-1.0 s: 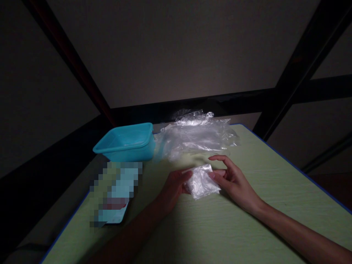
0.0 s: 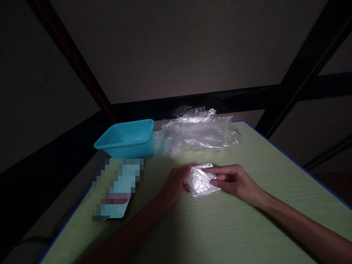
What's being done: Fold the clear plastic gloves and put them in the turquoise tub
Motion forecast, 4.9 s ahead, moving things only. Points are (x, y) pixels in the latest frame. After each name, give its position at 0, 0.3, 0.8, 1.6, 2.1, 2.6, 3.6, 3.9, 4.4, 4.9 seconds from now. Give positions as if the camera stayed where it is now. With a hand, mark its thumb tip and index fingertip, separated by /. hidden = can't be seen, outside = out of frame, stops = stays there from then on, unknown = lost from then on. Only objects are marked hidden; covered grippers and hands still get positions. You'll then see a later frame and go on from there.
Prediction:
folded clear plastic glove: (202, 180) (202, 180) (202, 180) (203, 171) (203, 175) (203, 175) (201, 173) stops
left hand: (196, 166)/(201, 173) (194, 165)/(202, 167) (193, 164)/(201, 166) (201, 177)/(194, 155) (199, 177)/(201, 168) (200, 177)/(200, 166) (202, 183)/(199, 159) (202, 182)/(196, 156) (202, 182)/(192, 154) (202, 183)/(191, 154)
right hand: (209, 183)/(198, 174) (209, 183)/(198, 172) (210, 182)/(198, 168) (210, 175)/(203, 159) (209, 179)/(200, 163) (209, 179)/(200, 163) (209, 183)/(201, 159) (208, 183)/(201, 158) stops

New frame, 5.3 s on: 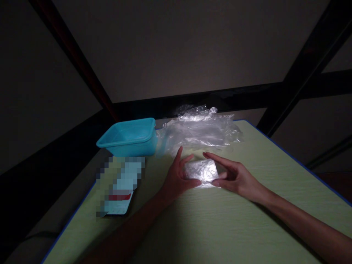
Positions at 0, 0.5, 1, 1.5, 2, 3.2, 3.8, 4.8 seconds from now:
folded clear plastic glove: (201, 172) (204, 186) (207, 177) (215, 185) (208, 173) (206, 171) (207, 171) (206, 167)
left hand: (203, 183)/(181, 146) (201, 178)/(198, 184) (201, 177)/(199, 183) (204, 182)/(207, 169) (200, 177)/(200, 163) (200, 178)/(199, 160) (202, 181)/(199, 158) (203, 183)/(188, 152)
right hand: (210, 183)/(203, 153) (215, 195)/(202, 154) (215, 167)/(212, 150) (215, 167)/(212, 150) (212, 173)/(206, 150) (210, 176)/(201, 159) (210, 176)/(203, 156) (209, 171)/(205, 153)

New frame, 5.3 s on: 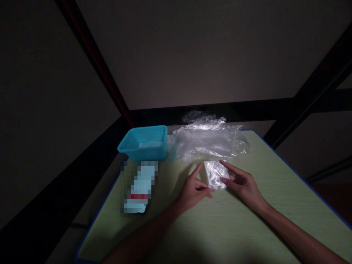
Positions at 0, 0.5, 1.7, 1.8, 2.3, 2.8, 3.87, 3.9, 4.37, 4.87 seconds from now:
folded clear plastic glove: (217, 175) (217, 173) (217, 175) (216, 175) (212, 178) (211, 181) (210, 192) (210, 192) (208, 185) (153, 150)
left hand: (215, 192)/(201, 164) (213, 190)/(202, 165) (211, 189)/(205, 169) (209, 186)/(204, 168) (178, 155)/(174, 153) (158, 149)/(153, 153) (153, 152)/(153, 154) (154, 152)/(154, 155) (157, 153)/(157, 156) unknown
right hand: (220, 178)/(218, 161) (221, 177)/(219, 161) (220, 177)/(219, 161) (219, 178)/(218, 162) (216, 182)/(212, 170) (215, 184)/(210, 173) (213, 192)/(207, 188) (213, 193)/(207, 188) (210, 183)/(207, 181) (155, 148)/(151, 145)

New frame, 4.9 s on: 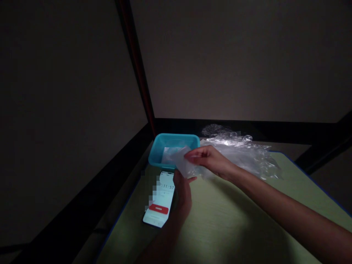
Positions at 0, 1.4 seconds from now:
folded clear plastic glove: (186, 163) (175, 151)
right hand: (188, 161)/(185, 157) (176, 147)/(172, 143)

